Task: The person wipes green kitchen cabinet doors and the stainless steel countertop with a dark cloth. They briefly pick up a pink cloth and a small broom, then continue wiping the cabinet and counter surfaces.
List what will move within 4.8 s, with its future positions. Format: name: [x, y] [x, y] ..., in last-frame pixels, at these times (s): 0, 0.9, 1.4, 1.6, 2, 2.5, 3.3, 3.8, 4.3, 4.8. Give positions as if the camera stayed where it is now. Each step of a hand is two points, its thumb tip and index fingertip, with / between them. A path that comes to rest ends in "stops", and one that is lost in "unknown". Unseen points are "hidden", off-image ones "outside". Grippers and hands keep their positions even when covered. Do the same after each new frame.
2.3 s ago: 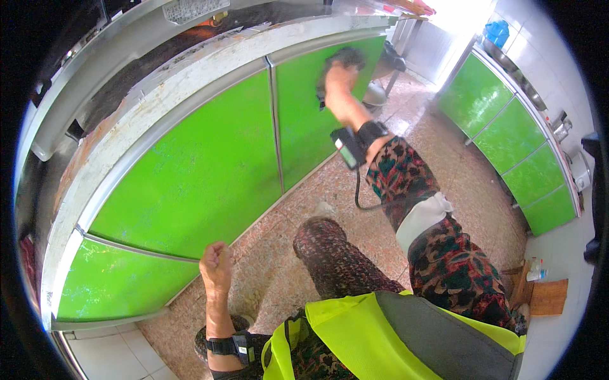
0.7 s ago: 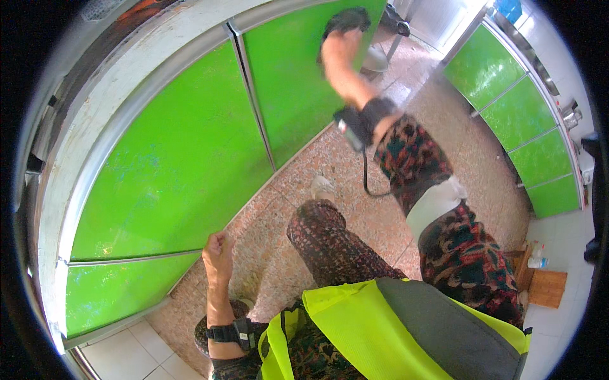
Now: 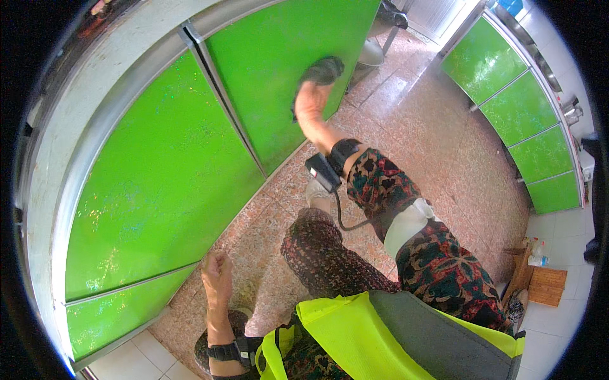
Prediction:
dark grey cleaning cloth: [322, 74] [303, 76] [330, 91] [352, 42] [298, 16] [274, 85] [349, 83] [284, 164] [267, 100] [352, 41]
left hand: [227, 260]/[224, 256] [234, 258]/[231, 252] [235, 253]/[232, 248] [235, 258]/[232, 252] [231, 266]/[227, 257] [233, 263]/[230, 256] [242, 253]/[239, 246] [243, 254]/[239, 248] [233, 261]/[228, 253] [233, 264]/[227, 254]
right hand: [312, 75]/[315, 75] [291, 80]/[293, 78] [343, 72]/[335, 81] [359, 27]/[356, 31] [277, 26]/[278, 28] [248, 97]/[254, 90] [333, 83]/[344, 74] [283, 169]/[289, 157] [264, 103]/[269, 86] [336, 60]/[349, 42]

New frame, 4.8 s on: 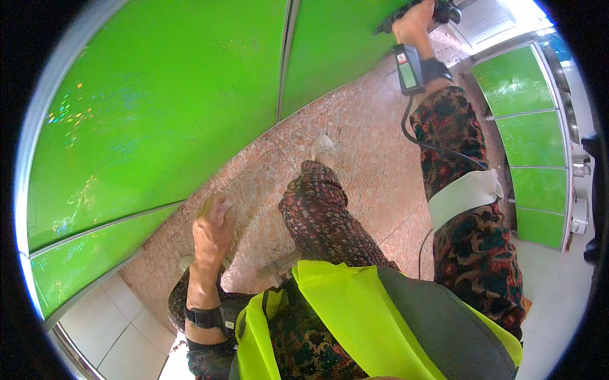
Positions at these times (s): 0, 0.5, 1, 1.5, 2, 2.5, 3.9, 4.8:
dark grey cleaning cloth: [411, 13] [306, 99] [325, 18] [410, 3] [336, 89] [278, 113] [71, 219] outside
left hand: [229, 209]/[224, 197] [235, 210]/[230, 193] [223, 217]/[215, 204] [221, 221]/[211, 203] [238, 216]/[231, 201] [236, 209]/[226, 201] [188, 238]/[174, 222] [209, 231]/[195, 215]
right hand: [389, 25]/[407, 13] [318, 80]/[306, 82] outside outside [320, 84]/[325, 83] [288, 96]/[279, 94] [87, 217]/[74, 236] outside

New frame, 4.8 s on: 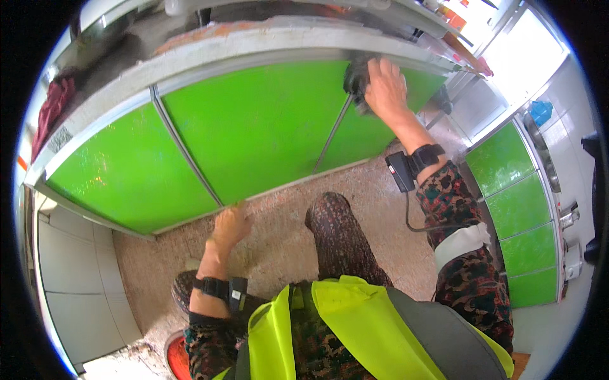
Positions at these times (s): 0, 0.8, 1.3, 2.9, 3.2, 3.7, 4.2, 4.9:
dark grey cleaning cloth: [360, 80] [355, 114] [321, 163] [322, 115] [316, 140] [260, 187] [309, 78] [269, 179]
left hand: [253, 216]/[245, 201] [245, 216]/[238, 200] [266, 229]/[261, 215] [230, 218]/[223, 206] [238, 216]/[232, 200] [240, 211]/[233, 197] [237, 215]/[230, 205] [244, 210]/[236, 201]
right hand: [372, 83]/[372, 63] [357, 113]/[352, 114] [329, 150]/[324, 152] [337, 87]/[325, 83] [330, 127]/[320, 128] [266, 169]/[262, 175] [325, 54]/[312, 55] [273, 164]/[279, 168]

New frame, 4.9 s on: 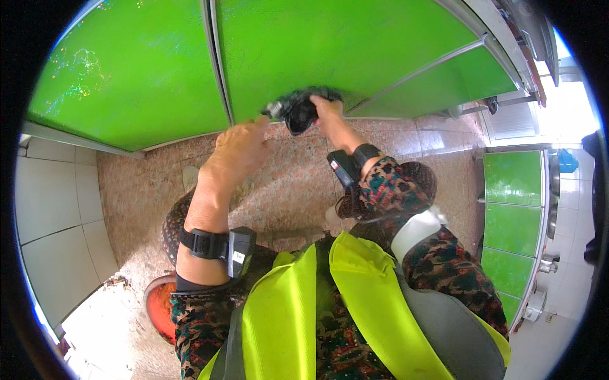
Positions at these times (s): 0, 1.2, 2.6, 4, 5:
dark grey cleaning cloth: [299, 108] [281, 135] [294, 109] [304, 138] [425, 87]
left hand: [270, 142]/[260, 127] [267, 141]/[258, 125] [275, 167]/[270, 147] [286, 111]/[306, 107] [425, 97]/[417, 68]
right hand: [309, 92]/[314, 99] [287, 128]/[294, 129] [308, 94]/[308, 99] [330, 133]/[316, 97] [419, 106]/[433, 71]

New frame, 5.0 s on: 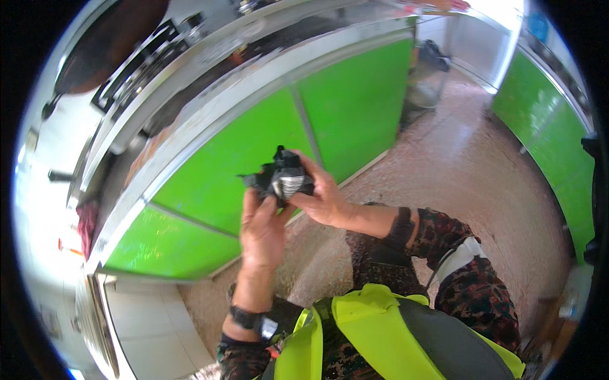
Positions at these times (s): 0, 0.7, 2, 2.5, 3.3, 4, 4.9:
dark grey cleaning cloth: [281, 179] [417, 151] [397, 19] [406, 26] [407, 25] [405, 32] [226, 272]
left hand: [268, 199]/[262, 175] [169, 159]/[151, 140] [150, 171]/[127, 160] [151, 172]/[134, 157] [148, 176]/[128, 163] [158, 170]/[137, 159] [215, 266]/[218, 257]
right hand: [290, 194]/[292, 150] [437, 149]/[422, 149] [394, 28]/[406, 19] [409, 29]/[414, 25] [410, 27]/[414, 22] [413, 28]/[413, 30] [333, 225]/[317, 197]

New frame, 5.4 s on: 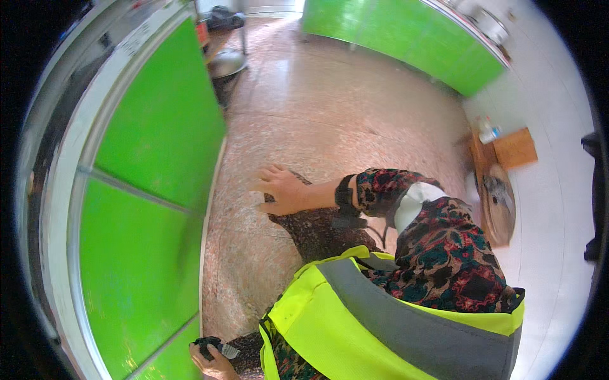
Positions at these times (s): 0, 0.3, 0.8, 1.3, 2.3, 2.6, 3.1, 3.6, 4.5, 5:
dark grey cleaning cloth: [212, 348] [198, 322] [198, 299] [210, 271] hidden hidden [197, 259] [221, 141] hidden hidden
left hand: [205, 344]/[192, 343] [192, 315]/[184, 321] [197, 294]/[182, 294] [211, 265]/[194, 256] [212, 249]/[198, 236] [212, 240]/[199, 231] [201, 250]/[195, 256] [221, 135]/[213, 152] [228, 51]/[224, 60] [285, 10]/[283, 17]
right hand: [260, 208]/[250, 188] [258, 185]/[260, 164] [268, 184]/[272, 171] [307, 190]/[312, 175] [343, 193]/[339, 188] [333, 187]/[331, 172] [414, 187]/[411, 190] [436, 131]/[443, 138] outside outside

